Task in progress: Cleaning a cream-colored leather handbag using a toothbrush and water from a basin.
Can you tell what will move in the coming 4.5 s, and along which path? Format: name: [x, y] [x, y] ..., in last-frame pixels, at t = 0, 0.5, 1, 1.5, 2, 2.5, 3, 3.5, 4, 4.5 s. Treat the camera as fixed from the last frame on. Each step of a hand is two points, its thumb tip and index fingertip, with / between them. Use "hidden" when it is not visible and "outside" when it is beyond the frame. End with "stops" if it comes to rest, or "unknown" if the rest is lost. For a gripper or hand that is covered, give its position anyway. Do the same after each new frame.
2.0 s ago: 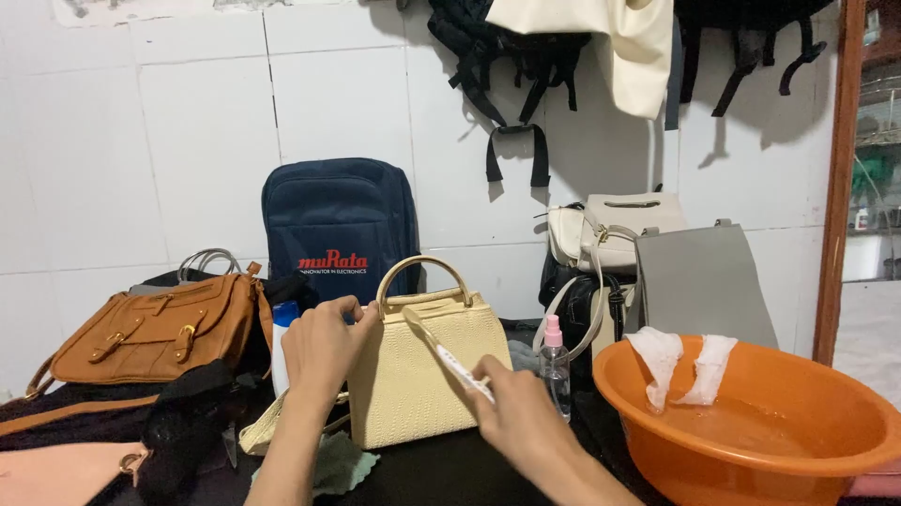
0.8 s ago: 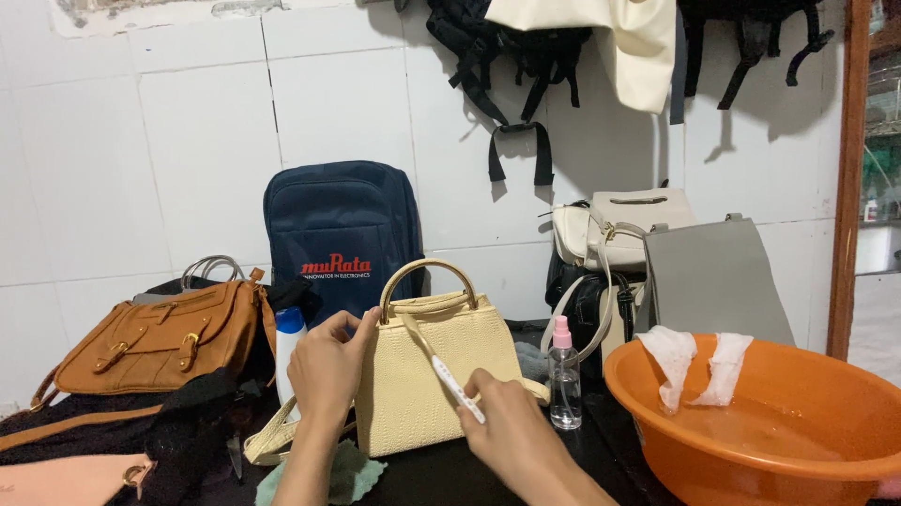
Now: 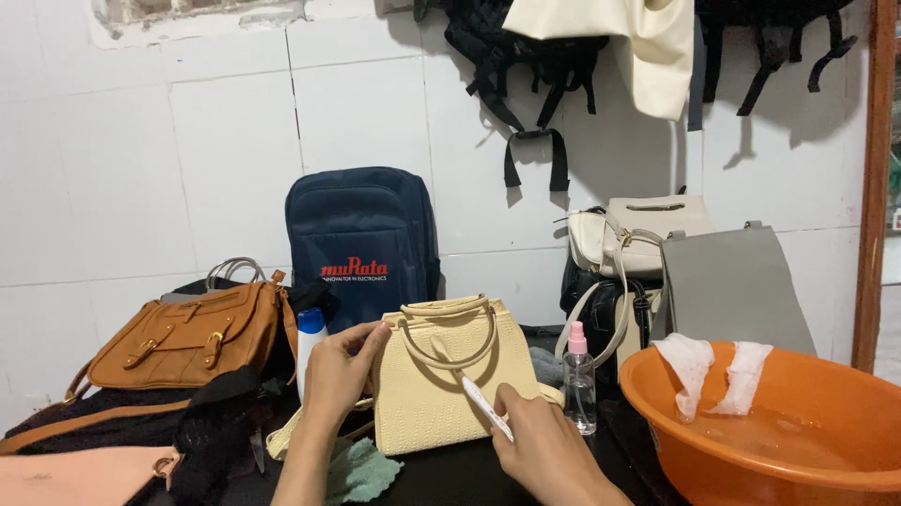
white and cream toothbrush: [473, 391] [437, 377] [455, 406] [451, 412] [451, 414] [445, 396] [450, 366] [447, 373] [442, 391] [445, 382]
left hand: [386, 327]/[390, 327] [366, 349]/[389, 328] [389, 354]/[395, 319] [406, 365]/[408, 322] [410, 298]/[391, 292] [408, 303]/[407, 308] [398, 309]/[399, 311] [386, 317]/[396, 320] [383, 314]/[396, 308] [383, 315]/[395, 307]
right hand: [498, 431]/[507, 423] [486, 405]/[479, 396] [503, 426]/[497, 420] [505, 433]/[496, 425] [502, 435]/[493, 423] [498, 419]/[488, 409] [494, 397]/[490, 391] [494, 403]/[487, 394] [491, 411]/[482, 404] [497, 400]/[490, 391]

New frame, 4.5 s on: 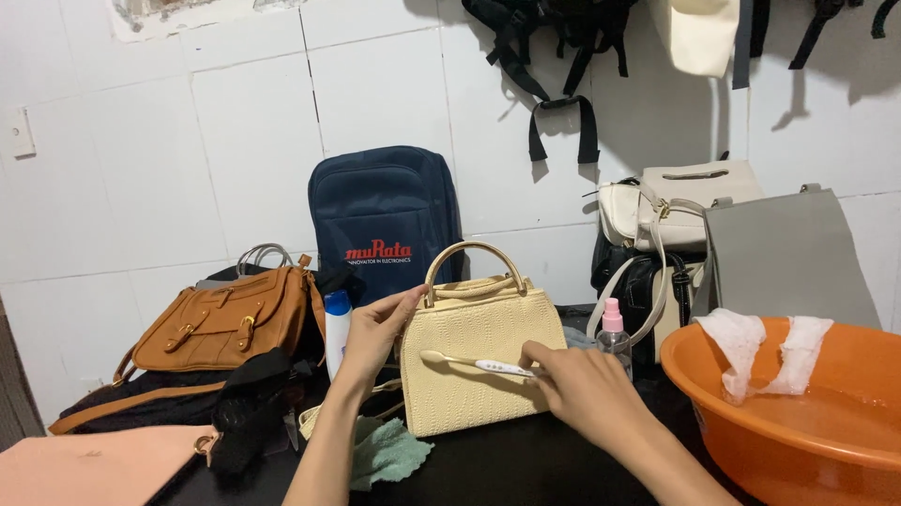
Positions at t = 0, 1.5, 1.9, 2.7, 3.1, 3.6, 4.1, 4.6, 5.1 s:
white and cream toothbrush: [481, 364] [469, 354] [468, 355] [477, 349] [486, 372] [488, 355] [495, 347] [489, 380] [481, 377]
left hand: [415, 295]/[427, 287] [416, 296]/[427, 289] [416, 299]/[426, 288] [390, 281]/[425, 291] stops
right hand: [538, 382]/[530, 373] [522, 382]/[516, 372] [523, 387]/[507, 378] [529, 388]/[514, 377] [545, 395]/[531, 389] [538, 390]/[528, 378] [546, 381]/[535, 372] [545, 402]/[528, 392] [537, 398]/[519, 386]

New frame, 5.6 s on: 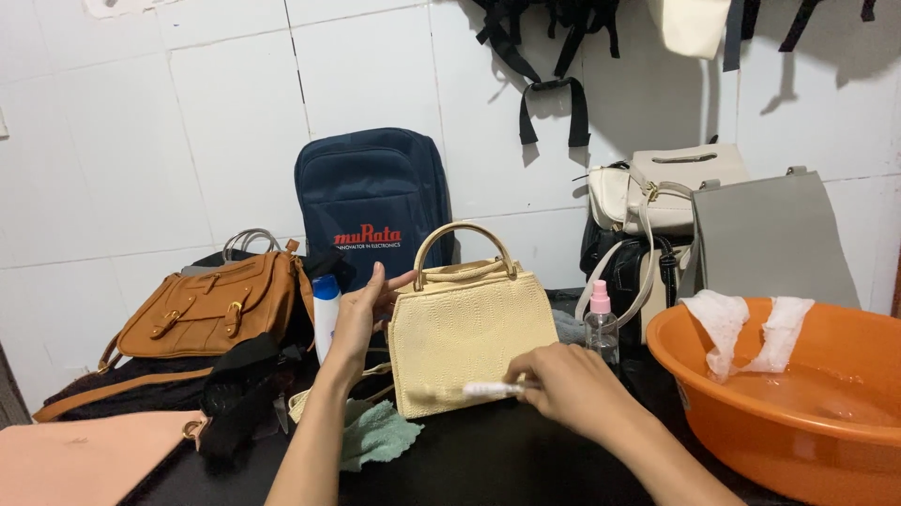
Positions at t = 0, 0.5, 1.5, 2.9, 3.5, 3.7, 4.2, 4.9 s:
white and cream toothbrush: [472, 388] [487, 357] [479, 356] [506, 320] [493, 331] [488, 341] [492, 380] [499, 340]
right hand: [526, 397]/[509, 387] [539, 374]/[524, 363] [535, 370]/[515, 355] [544, 359]/[543, 349] [534, 371]/[526, 359] [538, 371]/[520, 358] [557, 388]/[532, 386] [554, 372]/[538, 365]

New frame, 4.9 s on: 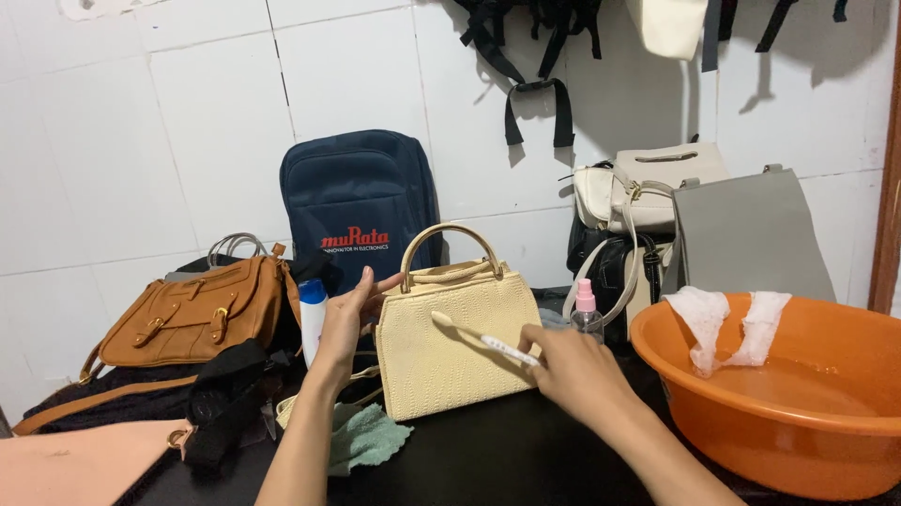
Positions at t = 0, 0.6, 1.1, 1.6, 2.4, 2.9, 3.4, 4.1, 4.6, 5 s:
white and cream toothbrush: [487, 340] [468, 392] [456, 366] [451, 372] [476, 385] [480, 389] [493, 346] [490, 350] [493, 323] [471, 364]
right hand: [541, 371]/[526, 364] [525, 400]/[508, 386] [509, 381]/[491, 365] [501, 391]/[482, 375] [540, 390]/[517, 389] [545, 389]/[520, 387] [549, 374]/[533, 370] [541, 370]/[530, 367] [534, 363]/[530, 352] [525, 383]/[512, 380]

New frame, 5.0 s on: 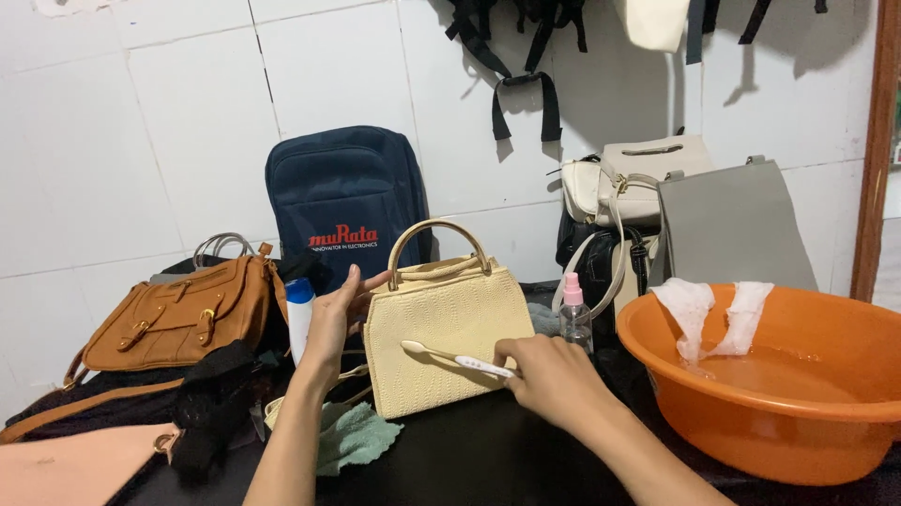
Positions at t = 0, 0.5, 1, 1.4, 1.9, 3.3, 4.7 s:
white and cream toothbrush: [462, 360] [470, 332] [482, 337] [494, 336] [491, 353] [491, 345] [495, 352]
right hand: [515, 378]/[502, 375] [517, 361]/[507, 355] [533, 367]/[520, 358] [547, 362]/[537, 360] [547, 370]/[534, 372] [542, 358]/[530, 355] [548, 363]/[534, 365]

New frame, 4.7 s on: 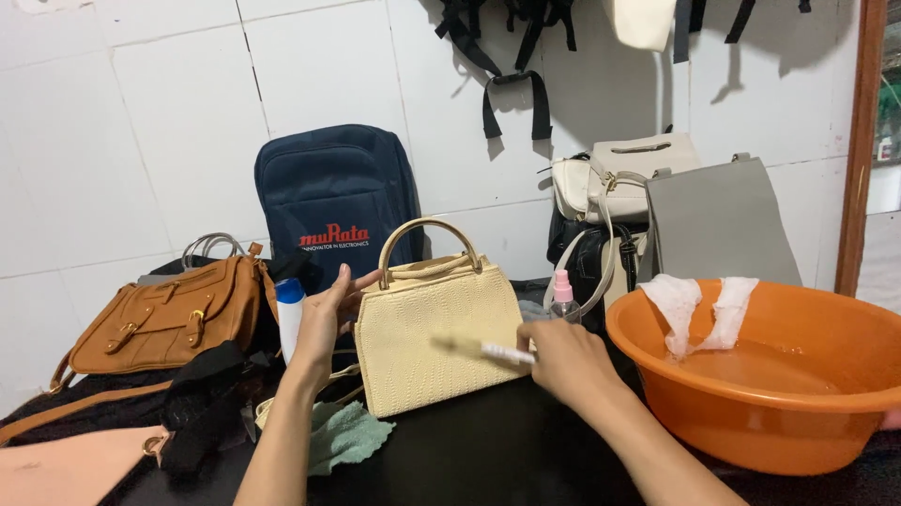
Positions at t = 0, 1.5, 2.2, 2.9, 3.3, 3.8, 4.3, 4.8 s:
white and cream toothbrush: [489, 349] [483, 318] [466, 360] [427, 343] [417, 355] [448, 363] [479, 373] [497, 321]
right hand: [540, 359]/[527, 361] [525, 359]/[516, 345] [515, 372]/[502, 366] [478, 366]/[479, 376] [468, 373]/[455, 369] [502, 375]/[496, 368] [534, 374]/[526, 378] [536, 359]/[531, 353]

